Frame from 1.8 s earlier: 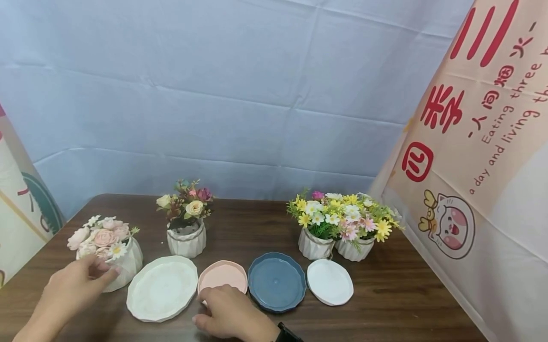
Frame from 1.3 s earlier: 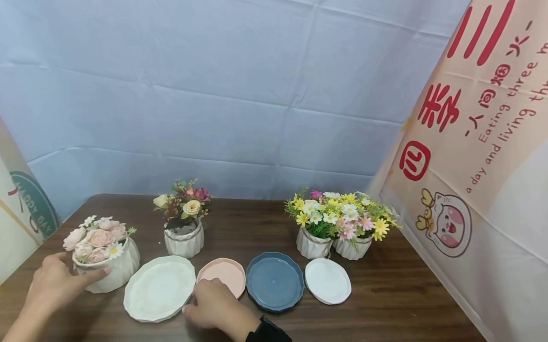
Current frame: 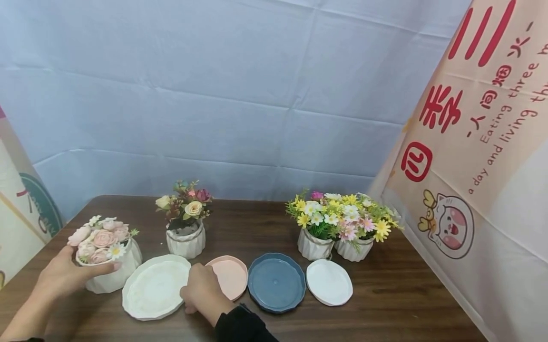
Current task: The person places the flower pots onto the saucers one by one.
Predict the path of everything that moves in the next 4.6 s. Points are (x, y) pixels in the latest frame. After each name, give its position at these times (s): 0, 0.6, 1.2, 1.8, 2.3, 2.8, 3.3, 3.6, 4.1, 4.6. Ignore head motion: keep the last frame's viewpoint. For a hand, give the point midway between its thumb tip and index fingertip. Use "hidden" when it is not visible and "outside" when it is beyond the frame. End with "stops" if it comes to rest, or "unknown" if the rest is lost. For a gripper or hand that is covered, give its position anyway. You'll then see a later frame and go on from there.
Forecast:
white pot with pale pink flowers: (106, 255) (107, 255) (106, 252) (108, 246) (118, 253) (132, 258) (146, 263) (153, 267) stops
left hand: (101, 249) (107, 252) (102, 249) (107, 244) (113, 252) unknown

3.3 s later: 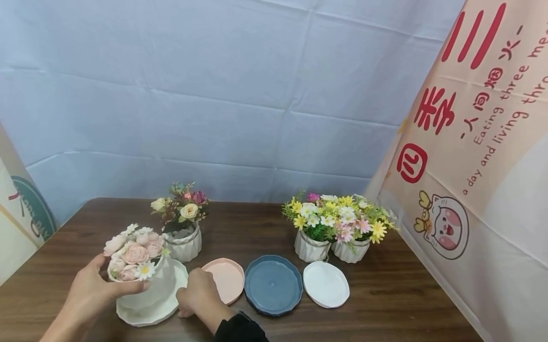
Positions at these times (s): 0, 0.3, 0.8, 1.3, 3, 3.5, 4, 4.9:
white pot with pale pink flowers: (140, 266) (148, 270) (151, 275) (151, 273) (117, 272) stops
large cream-white saucer: (153, 295) (153, 296) (153, 296) (153, 295) (119, 295) (120, 295) (119, 295) (115, 296)
left hand: (136, 265) (140, 267) (144, 271) (145, 272) (109, 268) (111, 267) (107, 273) (95, 296)
right hand: (191, 297) (191, 295) (191, 294) (191, 295) (161, 297) (156, 299) (158, 306) (168, 301)

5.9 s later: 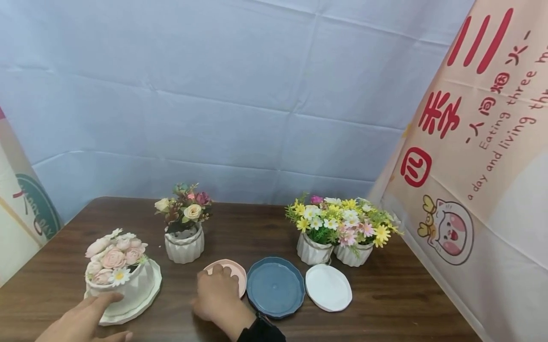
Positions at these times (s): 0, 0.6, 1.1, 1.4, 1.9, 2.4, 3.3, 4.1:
right hand: (204, 291) (221, 277) (234, 270) (236, 270) (242, 271) (243, 270) stops

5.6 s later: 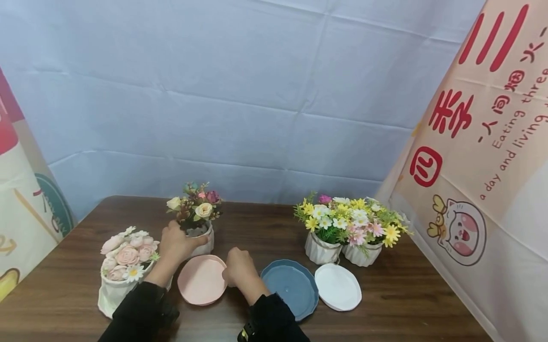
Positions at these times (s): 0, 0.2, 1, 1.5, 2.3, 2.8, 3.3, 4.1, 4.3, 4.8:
white pot with cream and mauve roses: (196, 224) (196, 224) (196, 224) (196, 224) (200, 216) (203, 222) (204, 236) (200, 254) (200, 258) (201, 259)
left hand: (197, 231) (198, 231) (196, 232) (196, 230) (202, 221) (203, 227) (205, 240) (200, 259) stops

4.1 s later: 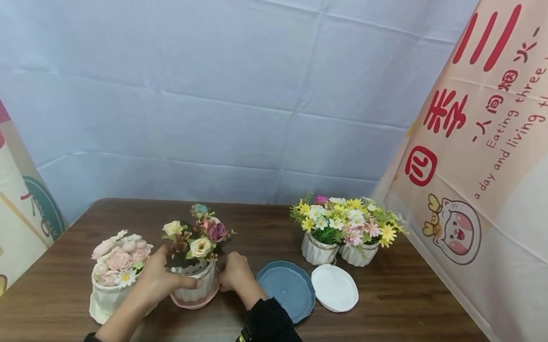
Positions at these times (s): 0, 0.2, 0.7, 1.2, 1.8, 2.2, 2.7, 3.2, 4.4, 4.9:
small pink saucer: (194, 288) (196, 288) (197, 289) (196, 288) (198, 278) (199, 272) (198, 266) stops
white pot with cream and mauve roses: (194, 257) (195, 261) (196, 262) (196, 262) (198, 251) (199, 246) (199, 240) stops
left hand: (195, 262) (196, 266) (193, 266) (195, 266) (203, 260) (202, 253) (203, 246) (203, 246) (204, 248) (195, 252)

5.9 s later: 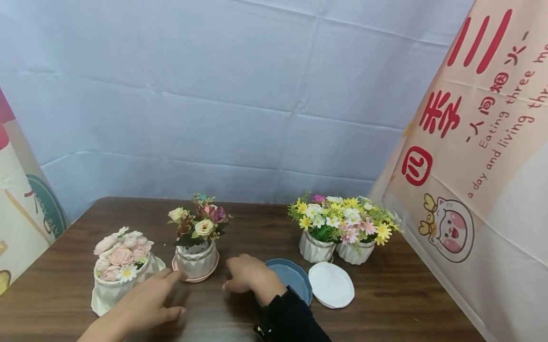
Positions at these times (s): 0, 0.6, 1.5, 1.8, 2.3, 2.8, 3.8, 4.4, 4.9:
left hand: (192, 291) (201, 299) (231, 295) (241, 294) (253, 294) (259, 290) (265, 282) stops
right hand: (231, 279) (233, 278) (272, 272) (280, 270) (296, 265) (309, 262) (334, 253) (332, 234) (332, 236)

